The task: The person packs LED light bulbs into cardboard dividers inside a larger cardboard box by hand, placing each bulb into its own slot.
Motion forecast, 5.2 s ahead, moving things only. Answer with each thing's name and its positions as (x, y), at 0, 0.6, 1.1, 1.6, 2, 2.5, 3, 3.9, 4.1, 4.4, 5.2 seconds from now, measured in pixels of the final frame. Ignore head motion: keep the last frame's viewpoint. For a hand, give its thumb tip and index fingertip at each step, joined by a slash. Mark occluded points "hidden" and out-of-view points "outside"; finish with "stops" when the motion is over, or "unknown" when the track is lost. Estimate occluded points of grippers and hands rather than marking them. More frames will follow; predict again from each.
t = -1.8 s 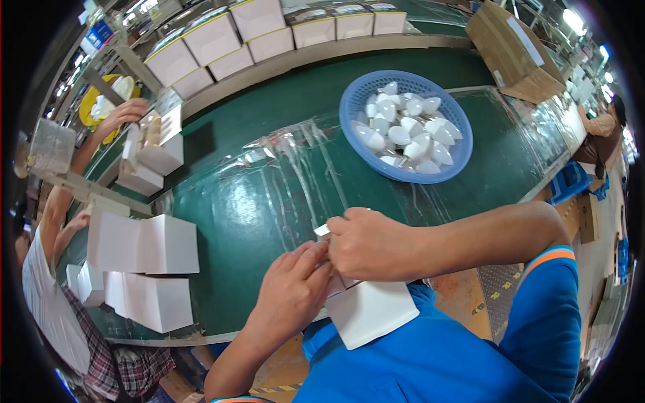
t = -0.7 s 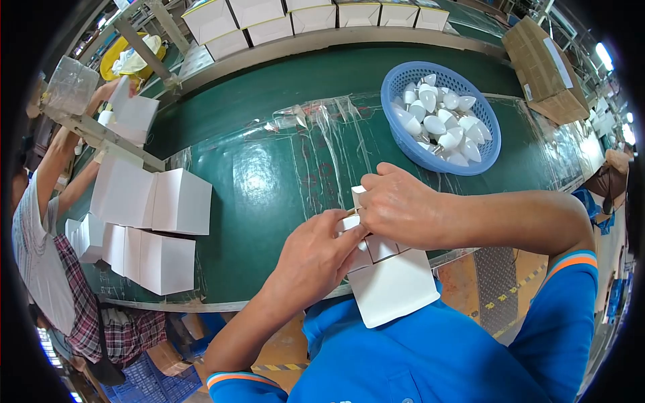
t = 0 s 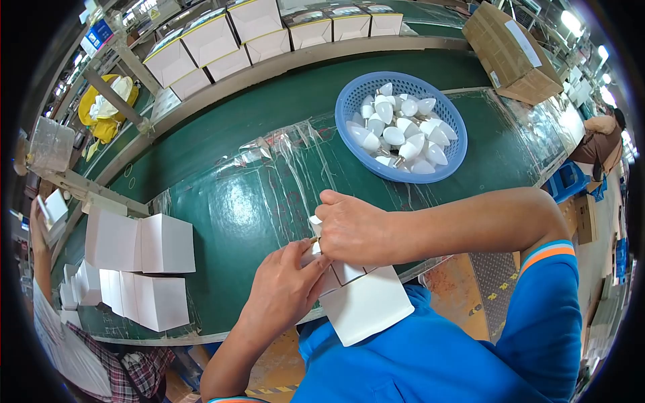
open white box with dividers: (353, 274) (353, 268) (347, 278) (344, 280) (345, 276) (347, 274) (348, 273) (308, 250) (303, 251) (311, 247) (309, 249)
white LED candle bulb: hidden hidden hidden hidden hidden hidden hidden (396, 112) (380, 123) stops
left hand: (321, 274)/(326, 255) (317, 275)/(330, 248) (309, 262)/(298, 225) (295, 267)/(292, 257) (301, 281)/(308, 256) (314, 291)/(294, 260) (322, 297)/(296, 263) (283, 283)/(259, 246) (278, 285)/(258, 250) (324, 266)/(318, 243) (306, 217)/(297, 215)
right hand: (338, 248)/(346, 247) (357, 218)/(352, 207) (358, 263)/(351, 261) (334, 263)/(331, 257) (333, 261)/(335, 256) (318, 258)/(321, 253) (319, 258)/(324, 255) (406, 125)/(397, 104) (396, 227)/(375, 214) (446, 379)/(427, 380) (345, 238)/(335, 238)

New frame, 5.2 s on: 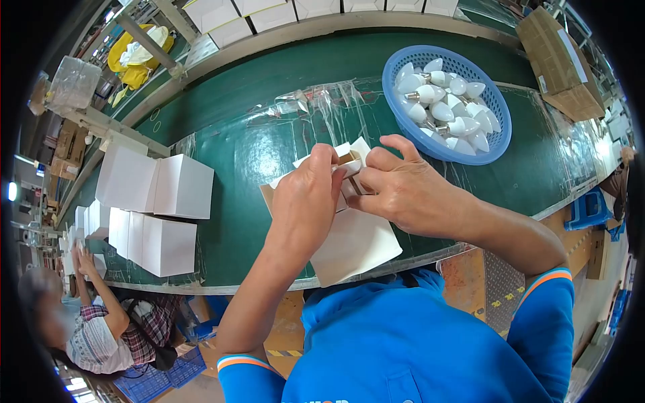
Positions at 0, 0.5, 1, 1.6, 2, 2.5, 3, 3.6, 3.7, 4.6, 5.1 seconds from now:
left hand: (341, 172)/(332, 168) (337, 198)/(340, 190) (340, 202)/(348, 190) (337, 214)/(338, 185) (334, 212)/(336, 188) (334, 211)/(338, 188) (335, 210)/(335, 193) (334, 211)/(336, 187) (334, 211)/(337, 186) (318, 223)/(317, 194) (321, 213)/(315, 188)
right hand: (379, 202)/(368, 200) (363, 192)/(371, 187) (372, 192)/(378, 188) (356, 195)/(359, 191) (352, 194)/(357, 191) (359, 192)/(363, 188) (350, 197)/(357, 193) (355, 193)/(361, 189) (357, 192)/(364, 189) (459, 148)/(447, 123) (514, 328)/(516, 320)

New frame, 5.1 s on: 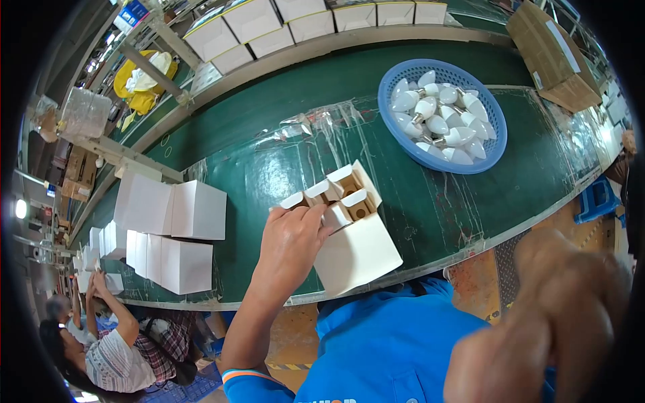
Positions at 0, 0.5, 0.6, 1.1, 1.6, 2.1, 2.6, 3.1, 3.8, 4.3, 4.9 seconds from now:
open white box with dividers: (341, 224) (331, 228) (333, 228) (335, 231) (339, 229) (344, 230) (345, 239) (345, 232) stops
left hand: (327, 231)/(320, 208) (312, 208)/(307, 208) (315, 208)/(309, 209) (316, 201)/(310, 205) (319, 202)/(316, 203) (320, 210)/(318, 208) (317, 240)/(318, 215) (339, 264)/(348, 243) (330, 256)/(335, 234) (330, 260)/(342, 236) (328, 259)/(334, 239)
right hand: (509, 327)/(511, 319) (343, 223)/(341, 217) (346, 222)/(344, 216) (343, 224)/(343, 217) (340, 218)/(345, 217) (348, 224)/(347, 218) (353, 223)/(346, 218) (342, 214)/(334, 204) (362, 247)/(355, 240) (360, 235)/(366, 231) (357, 237)/(359, 231)

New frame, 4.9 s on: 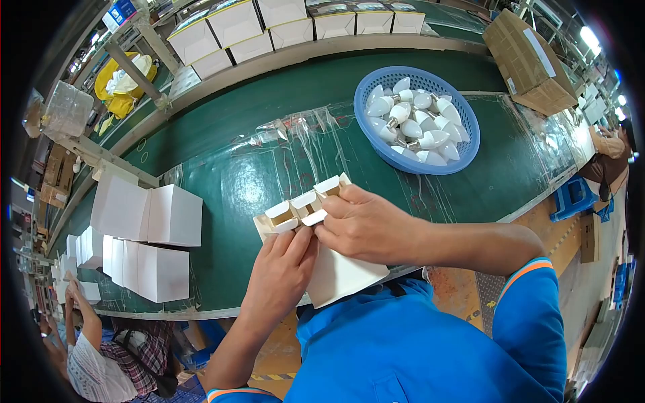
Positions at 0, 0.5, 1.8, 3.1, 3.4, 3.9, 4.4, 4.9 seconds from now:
white LED candle bulb: hidden hidden hidden hidden hidden (342, 180) (421, 82) (421, 82)
left hand: (307, 260)/(312, 240) (305, 259)/(307, 245) (303, 267)/(307, 247) (305, 271)/(309, 245) (304, 271)/(308, 244) (302, 268)/(308, 242) (290, 259)/(294, 240) (278, 259)/(281, 242)
right hand: (335, 237)/(337, 231) (327, 242)/(330, 235) (325, 238)/(329, 235) (325, 236)/(327, 232) (326, 236)/(329, 231) (377, 168)/(371, 156) (340, 245)/(332, 242) (319, 242)/(305, 243)

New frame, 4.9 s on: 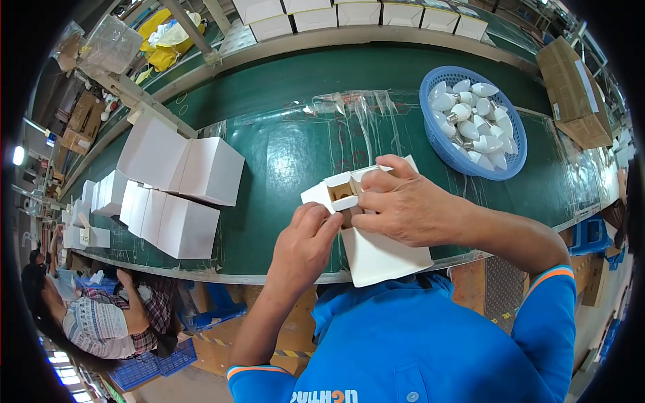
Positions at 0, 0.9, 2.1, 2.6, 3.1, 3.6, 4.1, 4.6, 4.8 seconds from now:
open white box with dividers: (371, 217) (373, 217) (382, 218) (382, 211) (383, 216) stops
left hand: (329, 231)/(338, 213) (331, 233)/(336, 218) (367, 222)/(349, 190) (367, 225)/(352, 199) (366, 222)/(351, 192) (365, 224)/(340, 186) (366, 224)/(340, 184) (368, 226)/(344, 187) (374, 230)/(349, 192)
right hand: (378, 219)/(364, 218) (362, 227)/(363, 219) (366, 225)/(368, 218) (363, 246)/(360, 235) (368, 230)/(365, 220) (360, 220)/(364, 215) (361, 221)/(366, 217) (378, 223)/(372, 210) (450, 148)/(441, 127)

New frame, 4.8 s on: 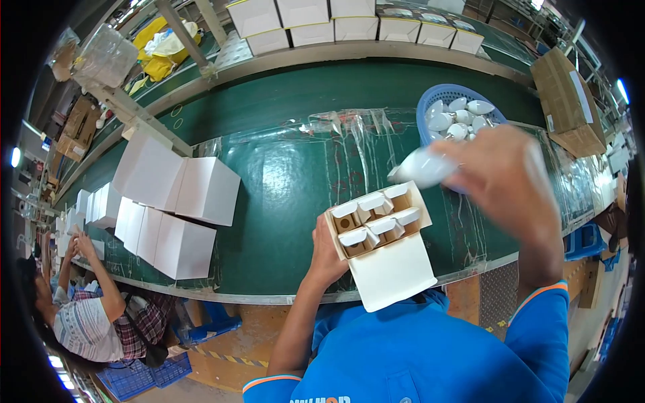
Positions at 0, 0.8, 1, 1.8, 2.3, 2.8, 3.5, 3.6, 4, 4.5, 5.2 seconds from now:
open white box with dividers: (383, 240) (385, 244) (383, 243) (255, 84) (255, 85) stops
closed white cardboard box: (149, 173) (149, 173) (149, 173) (149, 173) (149, 173) (149, 173) (331, 241) (349, 237) (355, 234) (355, 231) (372, 234)
white LED candle bulb: (423, 168) (473, 171) stops
left hand: (370, 251)/(346, 213) (365, 256)/(344, 219) (362, 256)/(341, 221) (277, 112)/(227, 112) (275, 113)/(231, 120) (159, 150)/(122, 130) (319, 285)/(288, 238) (344, 276)/(334, 231) (366, 265)/(310, 226) (369, 264)/(319, 226) (373, 268)/(329, 222)
right hand: (449, 180)/(440, 159) (411, 224)/(407, 217) (420, 221)/(408, 211) (437, 265)/(431, 259) (438, 266)/(432, 260) (439, 262)/(434, 258) (439, 263)/(434, 257) (444, 268)/(439, 259) (460, 161)/(458, 139) (527, 331)/(491, 333) (433, 286)/(423, 258)

